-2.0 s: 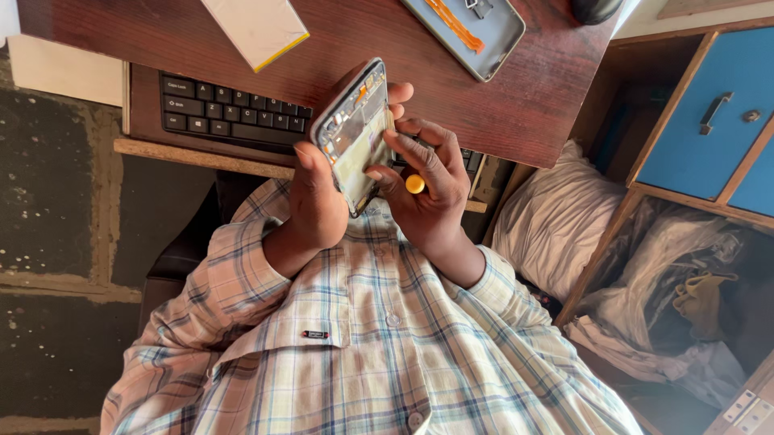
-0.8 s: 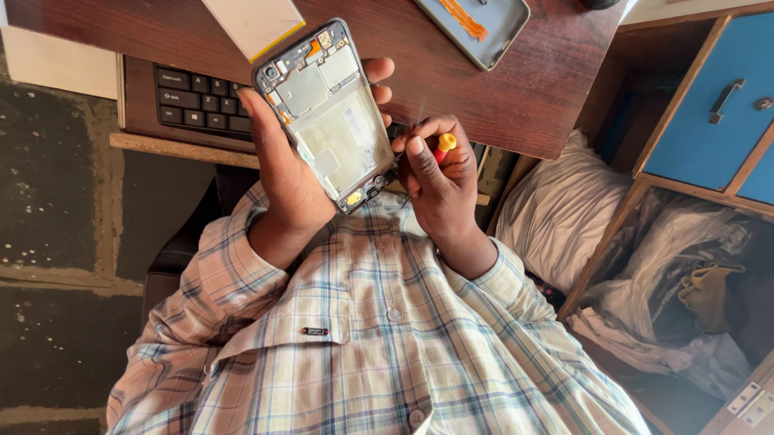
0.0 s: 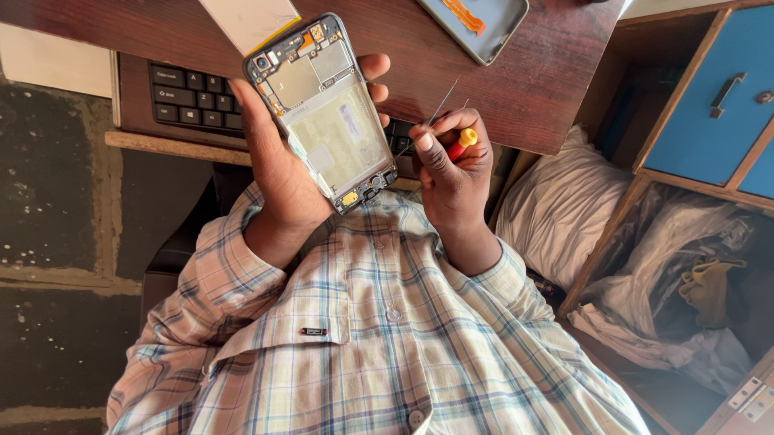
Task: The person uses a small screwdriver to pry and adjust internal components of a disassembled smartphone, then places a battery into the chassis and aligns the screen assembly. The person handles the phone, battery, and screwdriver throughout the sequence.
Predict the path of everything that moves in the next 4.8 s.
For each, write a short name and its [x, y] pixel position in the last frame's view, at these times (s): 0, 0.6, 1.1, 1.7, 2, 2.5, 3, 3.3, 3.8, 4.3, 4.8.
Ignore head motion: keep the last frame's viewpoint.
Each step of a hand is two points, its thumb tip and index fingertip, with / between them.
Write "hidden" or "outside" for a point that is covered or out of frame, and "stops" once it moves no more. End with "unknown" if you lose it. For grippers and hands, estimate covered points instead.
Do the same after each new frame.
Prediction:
opened smartphone chassis: [322, 112] [322, 115] [325, 116] [325, 116] [323, 116] [327, 115] [332, 122] [329, 130] [327, 122] [321, 109] [322, 98]
small red screwdriver with yellow cap: [463, 143] [465, 140] [465, 140] [459, 142] [456, 144] [448, 173] [419, 186] [419, 199] [405, 209] [406, 187] [399, 183]
left hand: [224, 90]/[333, 49] [226, 85]/[338, 52] [231, 84]/[340, 54] [231, 88]/[341, 53] [229, 93]/[339, 54] [234, 104]/[343, 58] [243, 137]/[345, 70] [229, 151]/[346, 85] [221, 129]/[351, 76] [321, 116]/[336, 62] [373, 115]/[352, 97]
right hand: [425, 137]/[443, 129] [427, 133]/[444, 127] [423, 132]/[443, 127] [412, 137]/[435, 131] [408, 141]/[430, 133] [394, 159]/[412, 143] [383, 145]/[400, 140] [383, 154]/[399, 149] [370, 171]/[384, 154] [371, 162]/[374, 133] [369, 160]/[377, 132]

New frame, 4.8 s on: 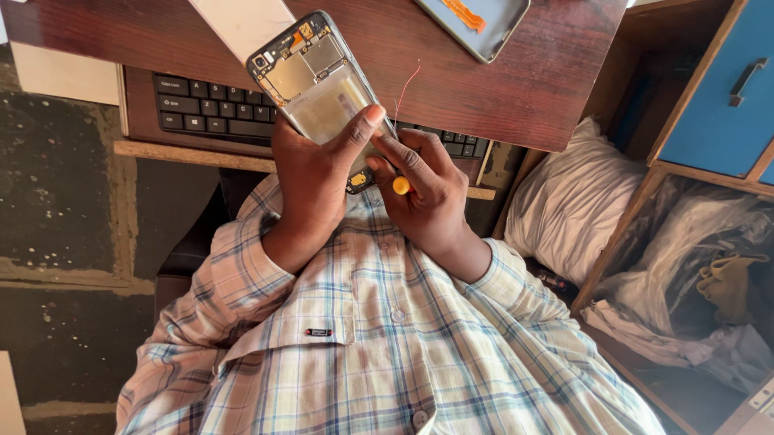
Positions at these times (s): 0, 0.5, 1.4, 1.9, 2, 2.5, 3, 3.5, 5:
opened smartphone chassis: [322, 101] [326, 98] [325, 102] [319, 99] [320, 97] [324, 98] [339, 113] stops
small red screwdriver with yellow cap: [402, 185] [449, 149] [446, 148] [423, 156] [426, 156] [424, 156] [414, 148] [439, 155] [437, 157]
left hand: [373, 117]/[352, 100] [370, 111]/[353, 98] [368, 115]/[336, 88] [365, 114]/[337, 96] [365, 115]/[337, 98] [369, 118]/[334, 97] [382, 131]/[366, 111] [376, 130]/[364, 109] [344, 117]/[290, 84]
right hand: [371, 162]/[378, 134] [420, 139]/[410, 123] [398, 144]/[406, 133] [378, 152]/[377, 136] [385, 152]/[382, 132] [388, 146]/[385, 131] [407, 147]/[396, 139] [411, 141]/[430, 125] [411, 135]/[417, 116]

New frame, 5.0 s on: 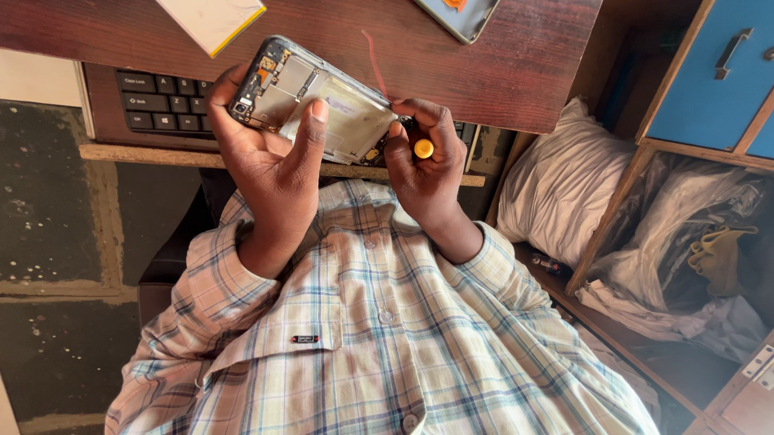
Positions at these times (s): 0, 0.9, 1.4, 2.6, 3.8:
opened smartphone chassis: [314, 103] [316, 102] [315, 103] [334, 196] [344, 193]
small red screwdriver with yellow cap: [423, 149] [432, 147] [428, 148] [431, 201] [446, 188]
left hand: [321, 111]/[261, 78] [317, 109]/[262, 80] [317, 110]/[260, 83] [326, 189]/[333, 110] [341, 193]/[335, 161]
right hand: [394, 126]/[399, 106] [396, 132]/[417, 116] [392, 128]/[400, 121] [408, 192]/[385, 172] [411, 174]/[420, 158]

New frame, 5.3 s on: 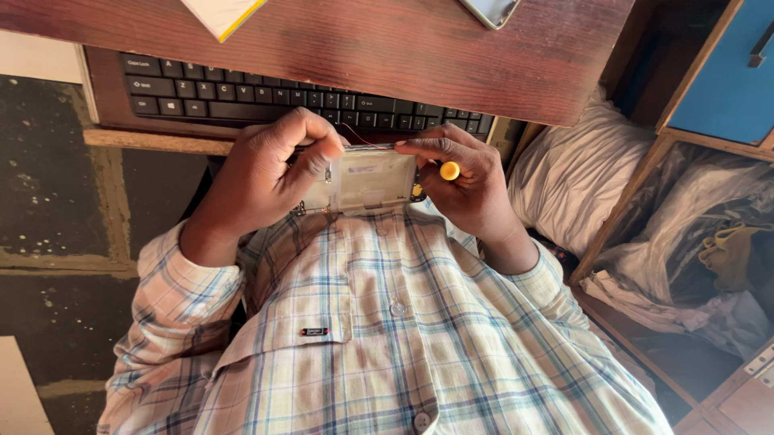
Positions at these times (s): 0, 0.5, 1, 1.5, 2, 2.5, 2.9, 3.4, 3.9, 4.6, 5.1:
small red screwdriver with yellow cap: [450, 170] [448, 168] [443, 172] [442, 173] [438, 174] [438, 174] [438, 175] [437, 176] [431, 181] stops
left hand: [340, 152]/[333, 147] [334, 165]/[319, 152] [320, 160]/[309, 156] [323, 170]/[315, 144] [317, 168]/[312, 151] [316, 165]/[306, 169] [316, 160]/[307, 159] [309, 162]/[303, 160] [314, 172]/[309, 160] [319, 187]/[308, 161] [318, 167]/[308, 155]
right hand: [427, 172]/[402, 146] [425, 177]/[399, 146] [420, 172]/[396, 147] [422, 179]/[395, 149] [421, 179]/[394, 152] [420, 178]/[395, 151] [414, 176]/[394, 151] [421, 176]/[393, 152] [420, 185]/[386, 158] stops

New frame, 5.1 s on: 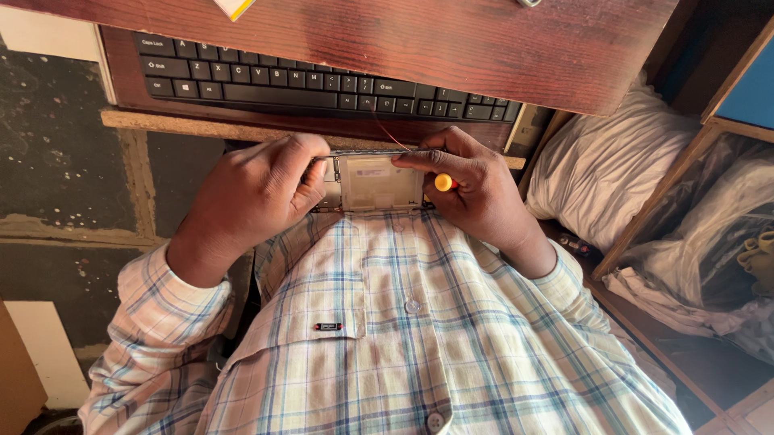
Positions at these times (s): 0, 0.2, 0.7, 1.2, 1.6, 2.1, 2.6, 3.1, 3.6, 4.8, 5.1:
left hand: [330, 163]/[320, 151] [343, 171]/[345, 120] [372, 164]/[393, 108] [369, 164]/[361, 152] [359, 169]/[358, 156] [355, 165]/[345, 156] [345, 158]/[336, 154] [345, 155]/[336, 155] [340, 155]/[332, 154] [348, 166]/[332, 158] [342, 159]/[327, 160]
right hand: [434, 186]/[397, 158] [432, 189]/[396, 159] [430, 186]/[392, 159] [431, 174]/[406, 151] [433, 183]/[398, 157] [432, 181]/[399, 156] [432, 187]/[399, 162] [437, 182]/[405, 145] [428, 191]/[390, 156] [423, 193]/[385, 153] [422, 195]/[383, 160]

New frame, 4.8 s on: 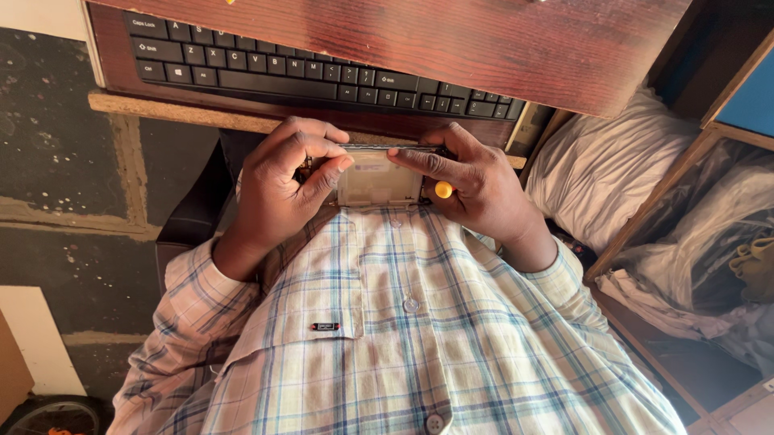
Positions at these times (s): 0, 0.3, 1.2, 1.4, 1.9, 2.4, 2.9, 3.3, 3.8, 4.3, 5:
opened smartphone chassis: [364, 176] [363, 177] [364, 178] [364, 178] [365, 177] [363, 176] [369, 181] [346, 116] [323, 128] [310, 126] [310, 126]
small red screwdriver with yellow cap: [444, 190] [442, 193] [448, 186] [450, 183] [450, 163] [430, 149] [404, 152] [430, 104] [425, 135] [418, 141] [417, 146]
left hand: [352, 161]/[336, 152] [346, 154]/[331, 154] [342, 157]/[319, 155] [340, 156]/[319, 148] [340, 154]/[320, 147] [344, 155]/[320, 142] [349, 156]/[327, 140] [338, 158]/[325, 86] [352, 135]/[333, 96] [343, 128]/[252, 62] [345, 127]/[250, 50]
right hand: [427, 190]/[391, 149] [426, 192]/[388, 155] [427, 170]/[415, 132] [403, 189]/[416, 137] [402, 148]/[416, 142] [377, 160]/[399, 141] [377, 164]/[381, 150] [383, 101]/[379, 102] [376, 120]/[367, 112] [367, 125]/[362, 117] [367, 129]/[362, 119]

